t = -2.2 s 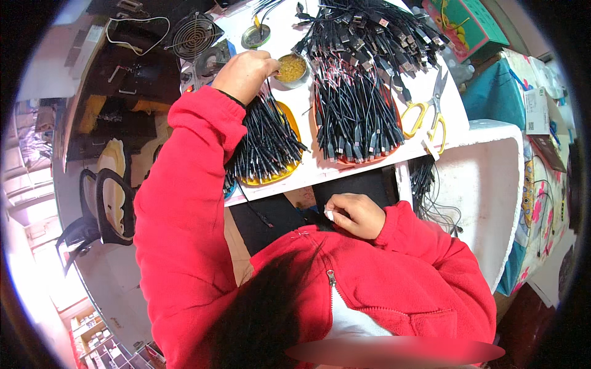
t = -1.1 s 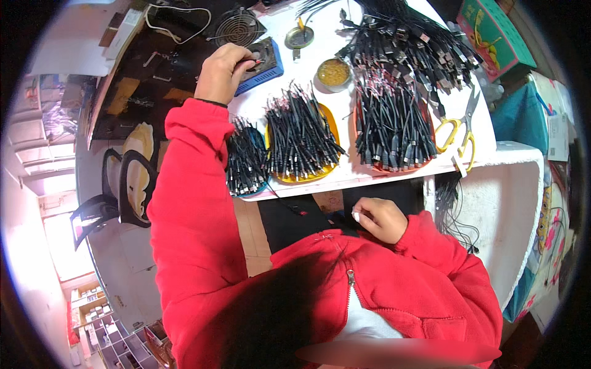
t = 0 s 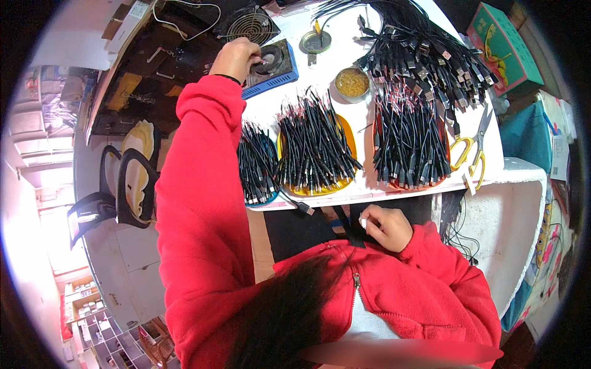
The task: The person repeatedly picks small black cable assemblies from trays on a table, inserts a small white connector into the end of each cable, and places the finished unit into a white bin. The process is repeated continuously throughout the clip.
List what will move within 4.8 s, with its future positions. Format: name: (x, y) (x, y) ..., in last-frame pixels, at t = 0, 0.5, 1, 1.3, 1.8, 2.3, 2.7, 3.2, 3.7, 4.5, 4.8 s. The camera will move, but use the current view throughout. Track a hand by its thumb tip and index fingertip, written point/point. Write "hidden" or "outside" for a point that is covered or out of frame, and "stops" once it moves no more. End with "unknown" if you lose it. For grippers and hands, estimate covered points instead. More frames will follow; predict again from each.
black multi-head cable assembly: (258, 61) (310, 222) (531, 308) (483, 211) (454, 206) hidden hidden hidden hidden hidden hidden
black multi-head cable assembly: hidden hidden hidden hidden hidden (233, 142) (196, 168) (252, 187) (294, 261) (320, 291) (317, 296)
left hand: (256, 58)/(256, 53) (306, 229)/(305, 202) (285, 242)/(280, 209) (244, 180)/(244, 173) (255, 133)/(243, 136) (232, 138)/(227, 136) (183, 159)/(178, 160) (251, 192)/(258, 187) (280, 256)/(282, 247) (321, 293)/(324, 279) (314, 295)/(316, 284)
right hand: (366, 225)/(366, 220) (341, 266)/(348, 227) (509, 317)/(498, 316) (476, 228)/(472, 233) (452, 221)/(456, 221) (415, 228)/(421, 223) (314, 127)/(328, 126) (313, 119)/(328, 115) (312, 263)/(322, 260) (332, 298)/(333, 283) (331, 302)/(334, 292)

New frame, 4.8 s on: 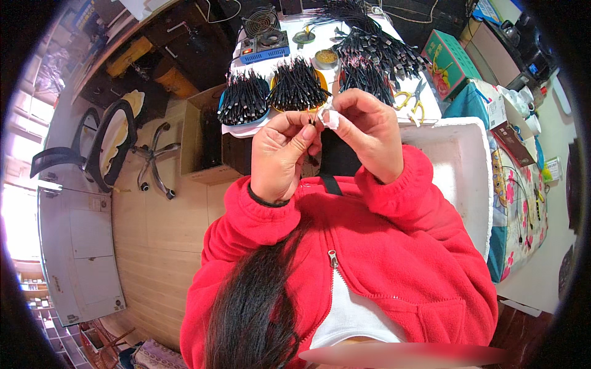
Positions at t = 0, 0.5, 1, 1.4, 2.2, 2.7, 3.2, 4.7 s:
black multi-head cable assembly: (312, 127) (317, 134) (322, 135) (324, 136) (322, 128) (313, 132) (313, 124) (342, 138)
left hand: (310, 126)/(311, 119) (314, 136)/(321, 129) (319, 141)/(324, 133) (321, 139)/(323, 129) (320, 129)/(326, 124) (314, 129)/(320, 123) (309, 108)/(316, 103) (338, 141)/(347, 143)
right hand: (326, 118)/(327, 113) (329, 120)/(324, 117) (331, 121)/(323, 121) (333, 121)/(325, 125) (381, 71)/(384, 71) (382, 74)/(386, 73) (386, 69)/(389, 69) (352, 123)/(342, 123)

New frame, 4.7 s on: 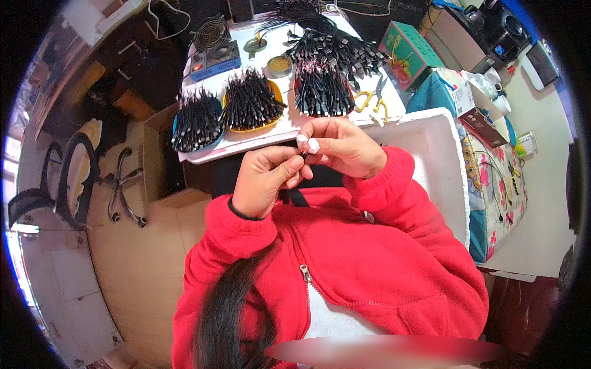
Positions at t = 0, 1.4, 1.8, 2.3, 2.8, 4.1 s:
black multi-head cable assembly: (302, 157) (259, 144) (202, 117) (297, 191) (268, 155) (299, 180)
left hand: (298, 160)/(308, 161) (256, 134)/(265, 136) (181, 91)/(196, 90) (291, 193)/(300, 196) (265, 155)/(271, 143) (292, 181)/(301, 181)
right hand: (310, 141)/(301, 141) outside (275, 175)/(281, 167) (273, 141)/(265, 141) (276, 171)/(280, 164) (303, 162)/(294, 160)

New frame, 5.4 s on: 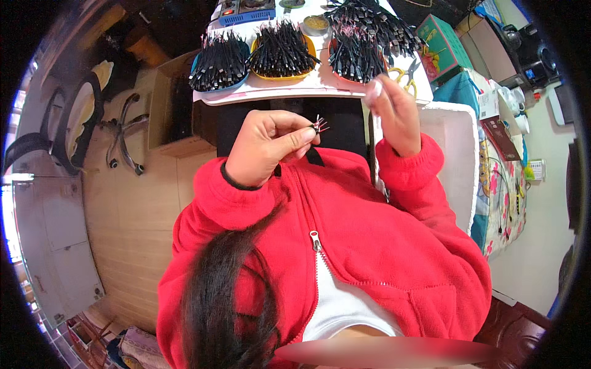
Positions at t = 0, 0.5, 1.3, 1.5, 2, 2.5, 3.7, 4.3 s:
black multi-head cable assembly: (315, 129) (325, 142) (322, 133) (323, 136) (319, 149) (307, 155) (320, 158) (314, 137)
left hand: (313, 131)/(317, 135) (320, 147)/(323, 148) (316, 140)/(318, 134) (313, 146)/(319, 133) (315, 152)/(319, 152) (299, 150)/(311, 149) (314, 158)/(323, 152) (310, 141)/(312, 132)
right hand: (367, 86)/(363, 91) (341, 139)/(342, 131) (336, 133)/(339, 122) (331, 131)/(330, 140) (339, 147)/(331, 139) (345, 143)/(340, 120) (335, 156)/(337, 144) (331, 137)/(336, 126)

